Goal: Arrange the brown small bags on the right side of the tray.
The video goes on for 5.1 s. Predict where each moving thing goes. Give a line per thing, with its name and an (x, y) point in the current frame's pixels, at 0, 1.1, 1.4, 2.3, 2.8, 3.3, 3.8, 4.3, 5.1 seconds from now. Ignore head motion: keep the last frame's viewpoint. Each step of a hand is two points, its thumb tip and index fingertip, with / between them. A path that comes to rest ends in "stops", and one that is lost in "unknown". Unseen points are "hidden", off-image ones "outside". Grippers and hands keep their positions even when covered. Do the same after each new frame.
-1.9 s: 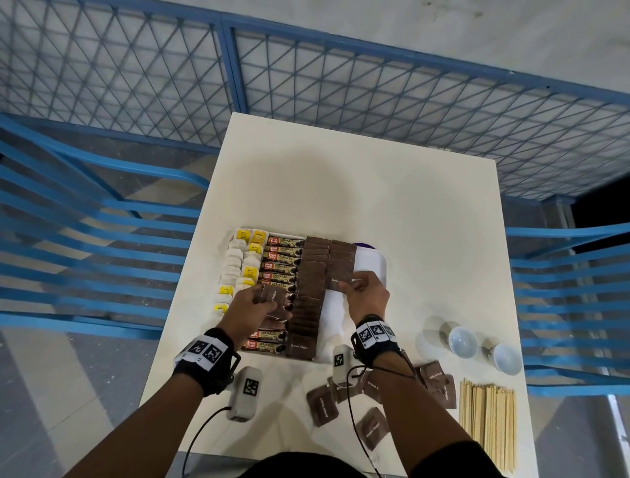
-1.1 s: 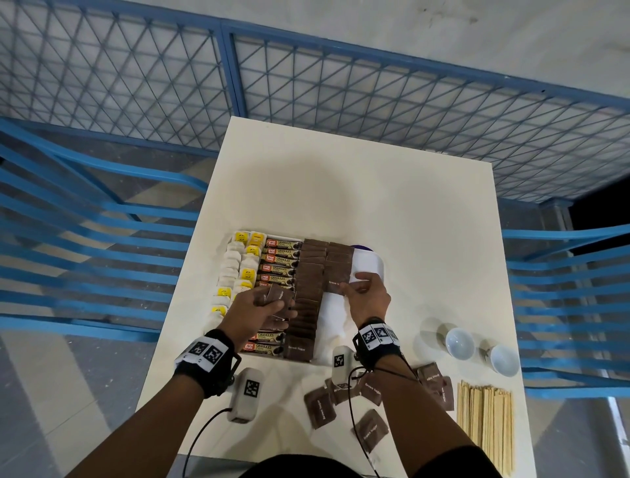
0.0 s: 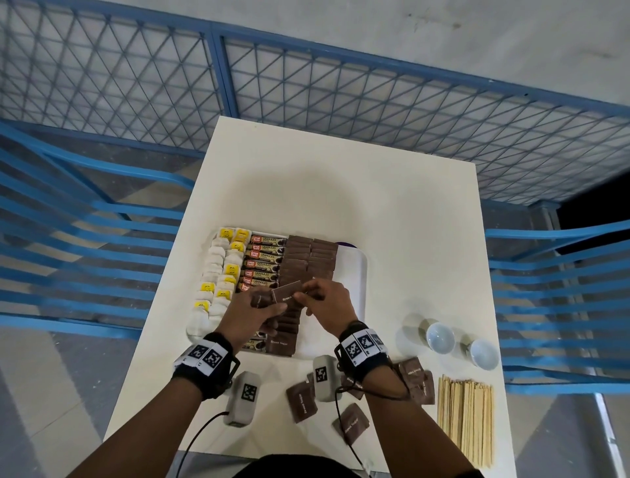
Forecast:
brown sugar packet: (287, 291) (319, 282) (318, 282) (319, 280) (320, 279) (320, 279) hidden hidden hidden
brown sugar packet: (263, 300) (254, 295) (256, 295) (285, 303) (292, 296) (322, 294) stops
left hand: (285, 306)/(280, 296) (257, 302)/(263, 297) (258, 306)/(265, 296) (278, 291)/(287, 304) (287, 310)/(289, 308) (266, 305)/(273, 305) (260, 303)/(268, 303) (295, 342)/(296, 336) (303, 418)/(307, 399)
right hand: (297, 294)/(302, 291) (320, 283)/(331, 285) (317, 285)/(330, 285) (290, 290)/(292, 291) (300, 302)/(306, 300) (322, 293)/(331, 292) (320, 292)/(330, 289) (340, 313)/(342, 310) (355, 431)/(358, 419)

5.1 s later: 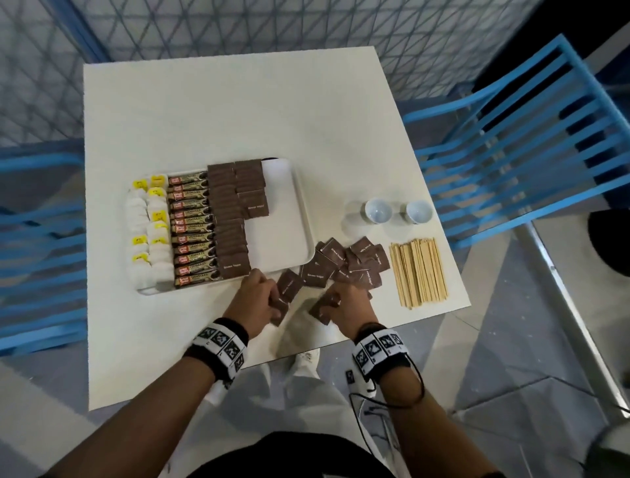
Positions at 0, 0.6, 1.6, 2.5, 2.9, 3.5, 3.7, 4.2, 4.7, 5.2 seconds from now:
small bunch of brown sugar packets: (279, 306) (292, 297) (279, 263) (182, 233) (198, 238) (197, 242) (197, 241) (197, 235) (208, 238) (211, 238)
brown sugar packet: hidden hidden hidden (236, 219) (250, 216) (255, 212) (255, 210) (254, 210) hidden hidden
left hand: (276, 319)/(275, 302) (286, 303)/(292, 273) (274, 248)/(295, 244) (194, 221)/(200, 218) (203, 233)/(206, 223) (202, 242)/(205, 228) (201, 240)/(204, 228) (203, 230)/(202, 225) (206, 217)/(209, 219) (222, 231)/(216, 224)
right hand: (325, 311)/(325, 301) (321, 279)/(328, 255) (293, 249)/(298, 247) (228, 220)/(229, 220) (254, 219)/(260, 215) (253, 212)/(264, 204) (256, 210)/(270, 200) (258, 209)/(271, 203) (224, 217)/(225, 215) (228, 220)/(236, 218)

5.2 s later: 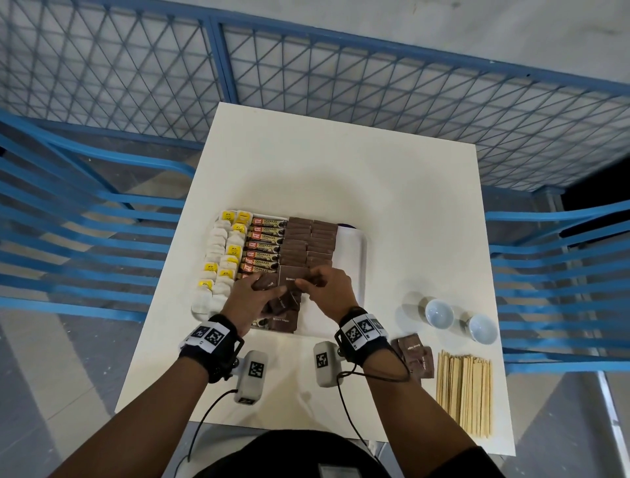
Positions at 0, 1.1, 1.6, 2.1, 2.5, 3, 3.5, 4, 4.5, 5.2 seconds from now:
small bunch of brown sugar packets: (275, 294) (267, 288) (270, 289) (264, 292) (265, 293) (266, 293) (272, 296) (273, 300) (269, 305) (264, 303)
brown sugar packet: (293, 277) (317, 280) hidden hidden hidden hidden hidden hidden hidden hidden
brown sugar packet: hidden hidden (285, 277) (304, 275) (317, 283) (317, 283) hidden hidden hidden hidden
brown sugar packet: hidden hidden hidden hidden hidden hidden (281, 283) (287, 284) (311, 291) (314, 293)
left hand: (286, 291)/(282, 280) (272, 289)/(271, 280) (280, 283)/(277, 277) (274, 286)/(278, 284) (270, 292)/(276, 288) (268, 291)/(274, 286) (279, 291)/(276, 285) (283, 285)/(282, 282) (271, 300)/(276, 293) (260, 305)/(268, 296)
right hand: (295, 281)/(302, 280) (325, 277)/(335, 275) (298, 278)/(300, 277) (309, 280)/(315, 279) (324, 285)/(329, 283) (322, 284)/(332, 284) (299, 278)/(306, 274) (291, 287)/(290, 281) (316, 286)/(318, 284) (319, 290)/(330, 285)

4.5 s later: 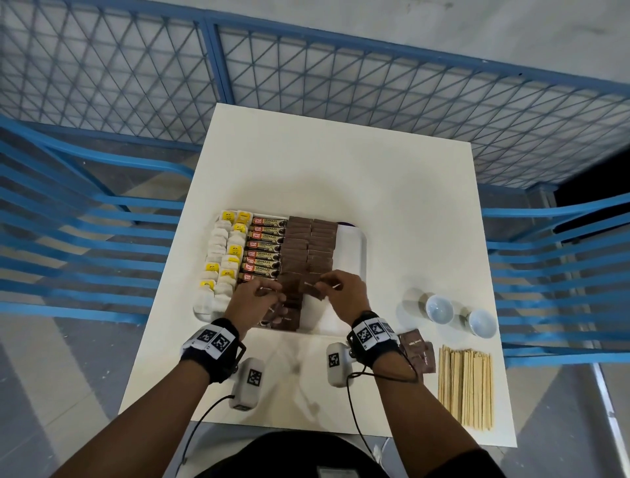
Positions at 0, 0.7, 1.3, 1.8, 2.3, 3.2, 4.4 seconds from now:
brown sugar packet: hidden hidden hidden (284, 295) (305, 294) (316, 296) (315, 296)
handful of brown sugar packets: (416, 353) (416, 353) (416, 353) (416, 353) (416, 353) (416, 353) (391, 366)
left hand: (274, 299)/(278, 291) (263, 304)/(270, 295) (269, 297)/(270, 294) (276, 281)/(279, 285) (291, 308)/(297, 299) (268, 304)/(275, 301) (374, 362)/(375, 357)
right hand: (317, 284)/(319, 282) (321, 288)/(331, 283) (315, 280)/(322, 277) (289, 303)/(298, 301) (301, 299)/(301, 293) (318, 295)/(330, 291) (420, 365)/(430, 350)

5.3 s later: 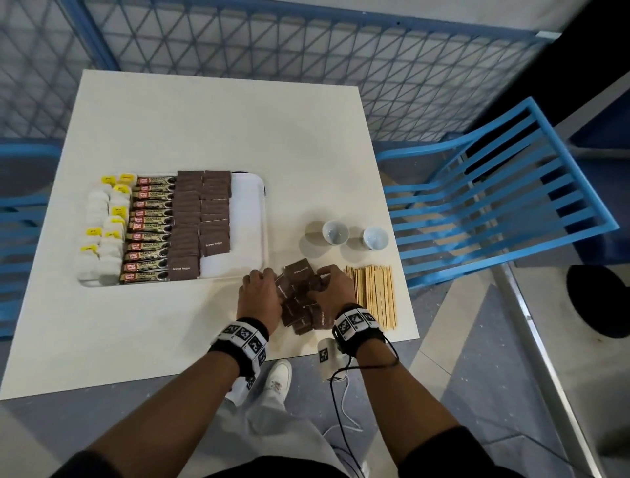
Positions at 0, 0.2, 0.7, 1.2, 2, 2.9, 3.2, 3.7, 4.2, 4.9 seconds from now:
handful of brown sugar packets: (302, 291) (301, 290) (325, 263) (246, 253) (172, 236) (148, 254) (144, 252) (153, 245) (150, 249) (149, 248)
brown sugar packet: hidden hidden hidden hidden (193, 225) (216, 251) (212, 249) (200, 245) hidden hidden
brown sugar packet: hidden hidden hidden hidden hidden hidden hidden hidden (170, 235) (212, 252)
left hand: (273, 300)/(272, 281) (272, 299)/(270, 282) (273, 273)/(270, 264) (254, 261)/(254, 243) (182, 228)/(180, 225) (155, 259)/(161, 240) (151, 257)/(157, 239) (160, 249)/(163, 237) (163, 241)/(164, 236) (154, 253)/(155, 242)
right hand: (311, 295)/(319, 277) (315, 291)/(319, 279) (329, 261)/(332, 256) (250, 246)/(258, 240) (194, 230)/(196, 227) (218, 250)/(226, 245) (213, 249)/(229, 242) (195, 240)/(207, 237) (177, 245)/(184, 238) (215, 252)/(224, 245)

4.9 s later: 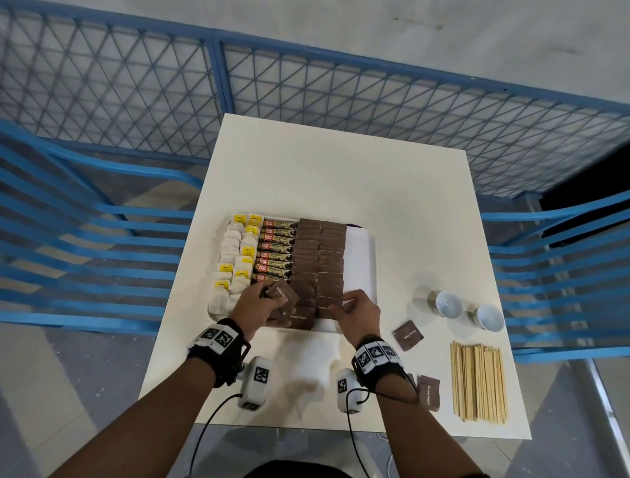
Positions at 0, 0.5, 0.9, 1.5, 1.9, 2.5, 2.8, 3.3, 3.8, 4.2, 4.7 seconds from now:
brown sugar packet: hidden hidden (302, 285) (331, 308) (329, 311) (328, 312) (329, 311) (326, 309) hidden hidden hidden
brown sugar packet: hidden hidden hidden hidden hidden hidden hidden hidden (299, 304) (304, 300) (329, 320)
left hand: (284, 302)/(284, 290) (289, 304)/(288, 289) (298, 298)/(294, 291) (283, 306)/(289, 295) (276, 311)/(284, 296) (276, 312)/(285, 298) (285, 307)/(289, 298) (293, 296)/(290, 294) (293, 297)/(289, 296) (297, 294)/(294, 291) (284, 299)/(284, 293)
right hand: (332, 307)/(342, 301) (324, 311)/(343, 302) (302, 299)/(306, 294) (337, 304)/(343, 303) (329, 315)/(339, 311) (326, 313)/(342, 310) (328, 313)/(342, 310) (322, 305)/(328, 304) (304, 303)/(307, 301) (307, 294)/(315, 296) (332, 323)/(337, 320)

